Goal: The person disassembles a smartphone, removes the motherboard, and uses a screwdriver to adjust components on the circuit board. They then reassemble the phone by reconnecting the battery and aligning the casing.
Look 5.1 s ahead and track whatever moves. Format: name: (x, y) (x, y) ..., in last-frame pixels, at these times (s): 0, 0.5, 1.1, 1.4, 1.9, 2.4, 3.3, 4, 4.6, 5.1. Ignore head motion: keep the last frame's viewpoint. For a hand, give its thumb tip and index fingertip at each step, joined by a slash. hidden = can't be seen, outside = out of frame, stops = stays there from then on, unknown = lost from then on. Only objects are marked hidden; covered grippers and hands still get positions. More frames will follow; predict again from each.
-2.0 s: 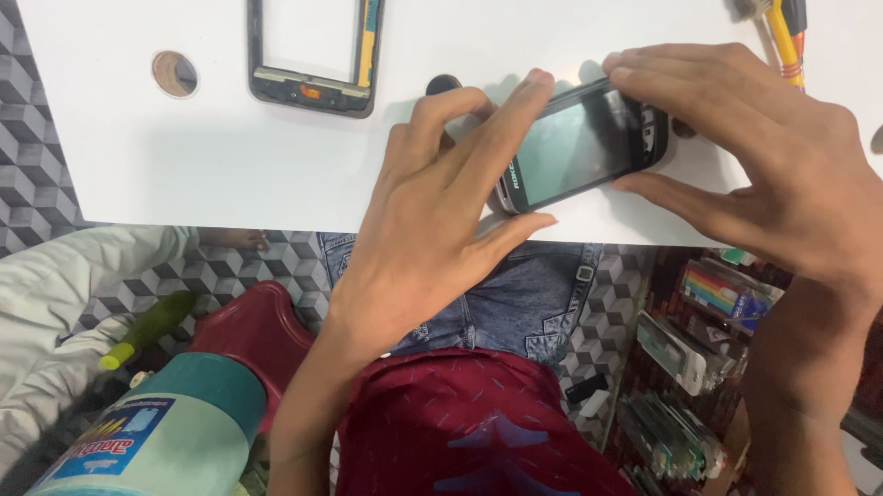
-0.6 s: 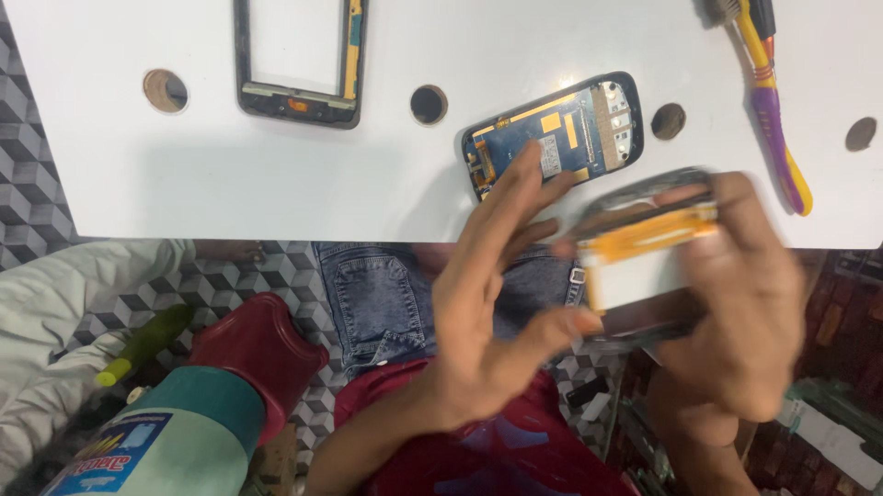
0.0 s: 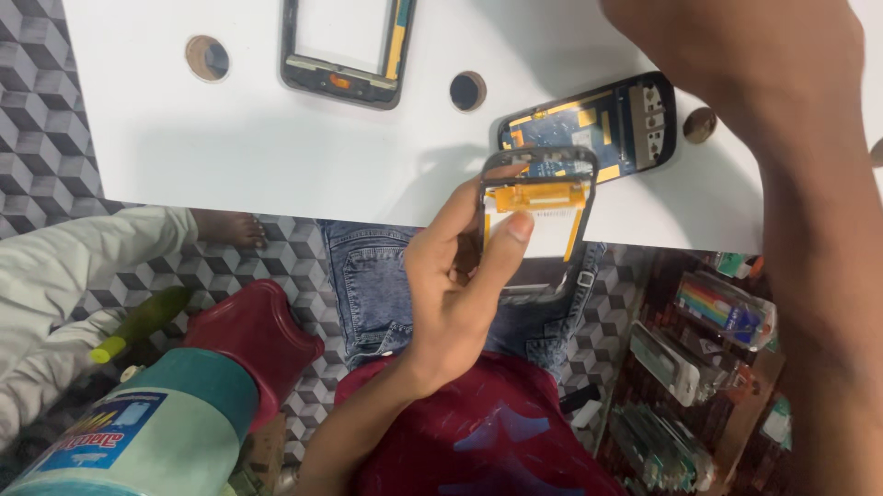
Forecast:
black phone front frame with screen: (535, 229) (532, 254) (542, 268) (540, 275) (537, 272) (547, 269) (552, 282) (562, 279) (541, 281) (559, 276)
small phone keypad button strip: hidden hidden (575, 225) (569, 223) (572, 223) (596, 218) (655, 262) (621, 257) (598, 246) (579, 237)
left hand: (523, 219)/(527, 168) (530, 239)/(548, 213) (552, 254)/(560, 197) (551, 257)/(565, 213) (552, 258)/(564, 215) (550, 254)/(561, 209) (557, 276)/(576, 227) (578, 277)/(584, 201) (559, 260)/(567, 201) (560, 263)/(570, 205)
right hand: (603, 72)/(587, 39) (618, 60)/(607, 29) (626, 242)/(608, 199) (599, 241)/(609, 200) (599, 249)/(613, 206) (632, 239)/(642, 218) (706, 282)/(699, 279) (638, 231)/(595, 157) (580, 233)/(583, 165) (630, 262)/(640, 247)

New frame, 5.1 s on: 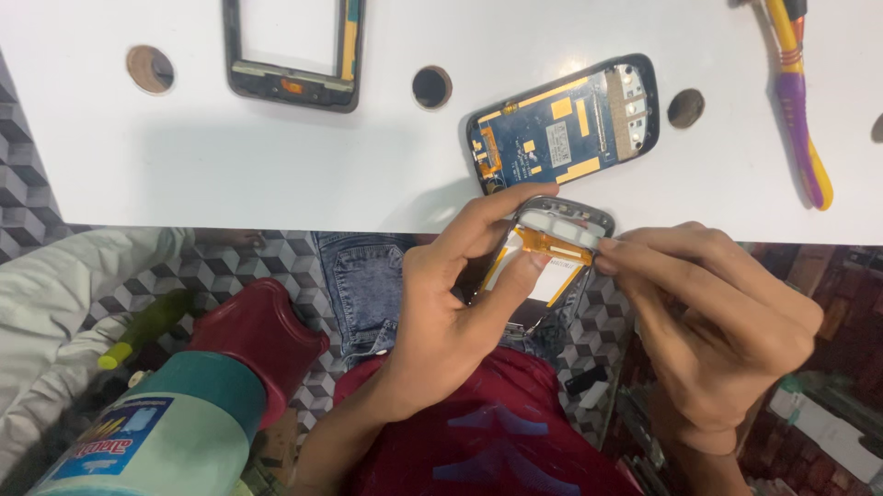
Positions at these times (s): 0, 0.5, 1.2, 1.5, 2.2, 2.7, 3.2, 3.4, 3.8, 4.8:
black phone front frame with screen: (537, 270) (537, 277) (541, 278) (549, 280) (553, 287) (548, 288) (550, 284) (545, 282) (546, 286) (616, 256)
small phone keypad button strip: (557, 227) (561, 237) (570, 240) (569, 236) (573, 246) (569, 251) (565, 246) (562, 237) (564, 245) (701, 255)
left hand: (538, 256)/(545, 194) (542, 261)/(545, 200) (545, 269)/(550, 200) (548, 269)/(554, 200) (558, 282)/(565, 216) (563, 266)/(558, 224) (548, 263)/(553, 223) (533, 255)/(547, 210) (550, 268)/(553, 216) (592, 334)/(598, 189)
right hand: (612, 250)/(621, 234) (612, 239)/(628, 230) (609, 250)/(623, 248) (611, 245)/(615, 241) (617, 253)/(628, 227) (627, 265)/(618, 231) (596, 258)/(610, 227) (581, 283)/(594, 248) (586, 273)/(621, 210) (670, 238)/(702, 186)

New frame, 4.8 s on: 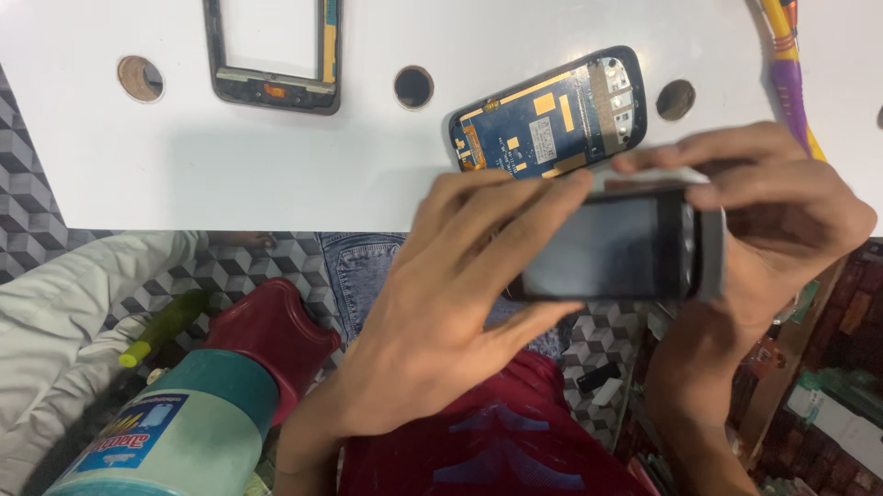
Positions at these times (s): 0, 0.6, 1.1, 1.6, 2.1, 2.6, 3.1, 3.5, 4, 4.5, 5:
black phone front frame with screen: (602, 248) (592, 114) (482, 67) (466, 85) (559, 223) (562, 255) (563, 271) (567, 283) (560, 274) (566, 270) (559, 283)
small phone keypad button strip: (688, 245) (656, 156) (632, 89) (714, 55) (711, 203) (658, 222) (672, 235) (632, 248) (695, 264) (645, 249) (601, 255)
left hand: (581, 327)/(579, 179) (573, 198)/(576, 93) (471, 173)/(413, 40) (452, 144)/(440, 72) (525, 255)/(526, 171) (546, 285)/(538, 212) (554, 276)/(543, 218) (559, 285)/(544, 235) (551, 279)/(532, 239) (557, 280)/(552, 231) (560, 284)/(570, 211)
right hand: (656, 228)/(690, 173) (708, 81)/(696, 26) (667, 123)/(688, 53) (737, 114)/(762, 58) (709, 195)/(714, 198) (657, 237)/(682, 196) (698, 248)/(720, 236) (664, 259)/(673, 245) (661, 258)/(678, 237) (656, 252)/(670, 232) (635, 271)/(630, 231)

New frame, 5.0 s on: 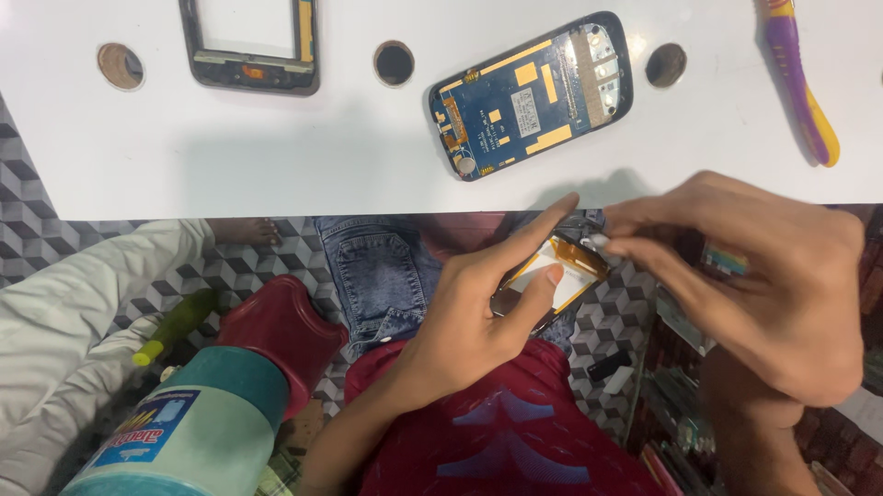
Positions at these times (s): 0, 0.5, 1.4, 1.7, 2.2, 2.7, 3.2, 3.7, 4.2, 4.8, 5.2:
black phone front frame with screen: (555, 273) (555, 264) (552, 272) (550, 278) (543, 282) (540, 284) (548, 291) (544, 283) (546, 294) (548, 301) (547, 303)
small phone keypad button strip: (596, 241) (575, 224) (575, 239) (571, 248) (563, 254) (563, 251) (565, 260) (560, 251) hidden hidden hidden
left hand: (555, 274)/(565, 198) (553, 267)/(563, 198) (561, 262)/(561, 210) (562, 268)/(558, 226) (560, 265)/(555, 239) (551, 263)/(550, 244) (551, 271)/(559, 246) (542, 259)/(549, 239) (544, 268)/(544, 256) (548, 273)/(548, 263) (544, 273)/(541, 275)
right hand: (633, 258)/(626, 215) (588, 232)/(601, 199) (624, 255)/(617, 221) (620, 263)/(615, 230) (607, 272)/(605, 239) (589, 270)/(592, 236) (604, 265)/(631, 228) (608, 265)/(624, 226) (601, 265)/(617, 233) (601, 260)/(623, 265) (597, 267)/(615, 267)

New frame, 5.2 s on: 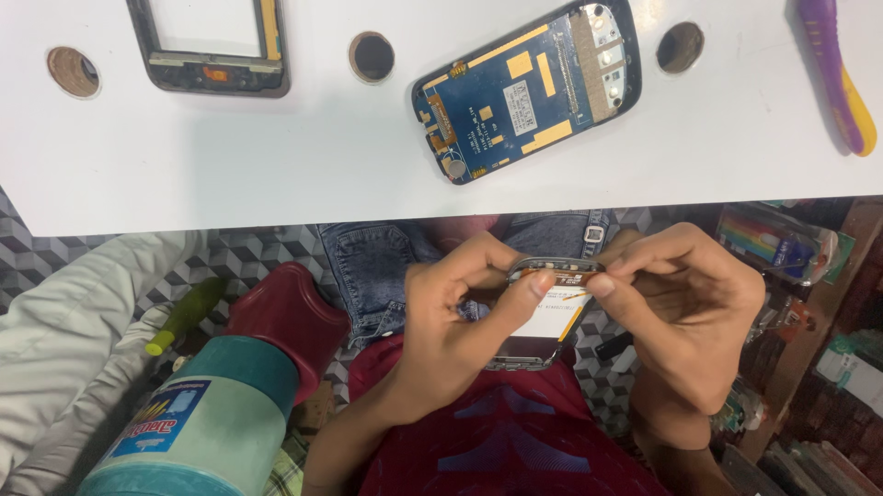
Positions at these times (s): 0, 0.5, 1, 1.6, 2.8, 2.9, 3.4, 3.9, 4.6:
black phone front frame with screen: (544, 313) (546, 304) (641, 212) (567, 78) (535, 77) (532, 81) (533, 69) (542, 70) (592, 91)
phone body with blue circuit board: (527, 91) (527, 91) (527, 91) (527, 91) (520, 81) (519, 81) (531, 70) (545, 70) (597, 111)
left hand: (540, 282)/(537, 283) (548, 282)/(550, 263) (536, 337)/(522, 201) (519, 176)/(441, 33) (491, 160)/(478, 39) (491, 160)/(482, 46) (493, 155)/(495, 37) (493, 147)/(502, 38) (481, 156)/(478, 103)
right hand: (597, 274)/(615, 273) (578, 281)/(572, 235) (730, 179)/(725, 146) (722, 119)/(701, 30) (699, 114)/(647, 67) (691, 107)/(654, 58) (640, 131)/(643, 75) (625, 128)/outside (676, 91)/(710, 56)

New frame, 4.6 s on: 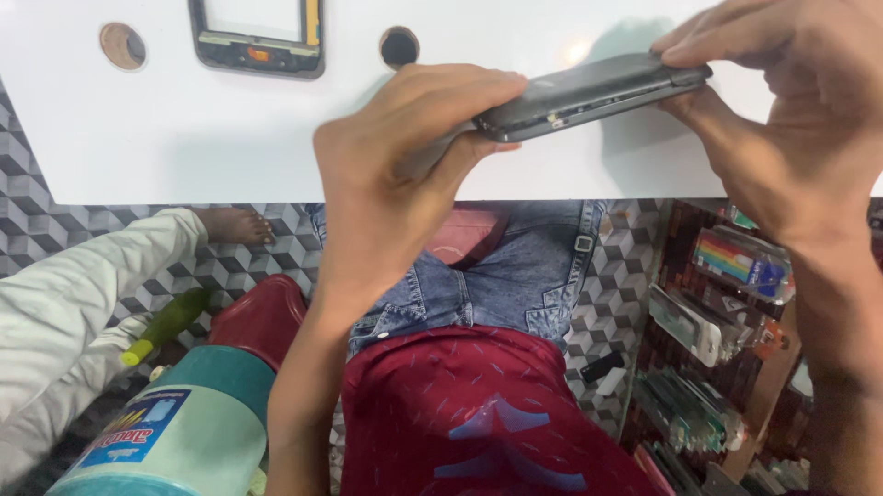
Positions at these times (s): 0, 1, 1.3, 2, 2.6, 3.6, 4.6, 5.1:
black phone front frame with screen: (593, 87) (576, 110) (573, 115) (584, 68) (586, 87) (812, 94) (739, 131) (705, 126)
phone body with blue circuit board: (596, 109) (577, 133) (573, 138) (578, 88) (579, 110) (589, 104) (556, 107) (533, 66)
left hand: (496, 141)/(500, 88) (487, 132)/(518, 90) (482, 143)/(514, 94) (511, 129)/(485, 5) (529, 141)/(508, 6) (551, 105)/(594, 14) (556, 57)/outside (528, 15)/outside
right hand: (663, 93)/(692, 62) (615, 113)/(611, 87) (607, 113)/(614, 91) (596, 149)/(597, 17) (596, 147)/(615, 30) (778, 166)/(721, 90) (765, 224)/(739, 82) (720, 156)/(695, 66)

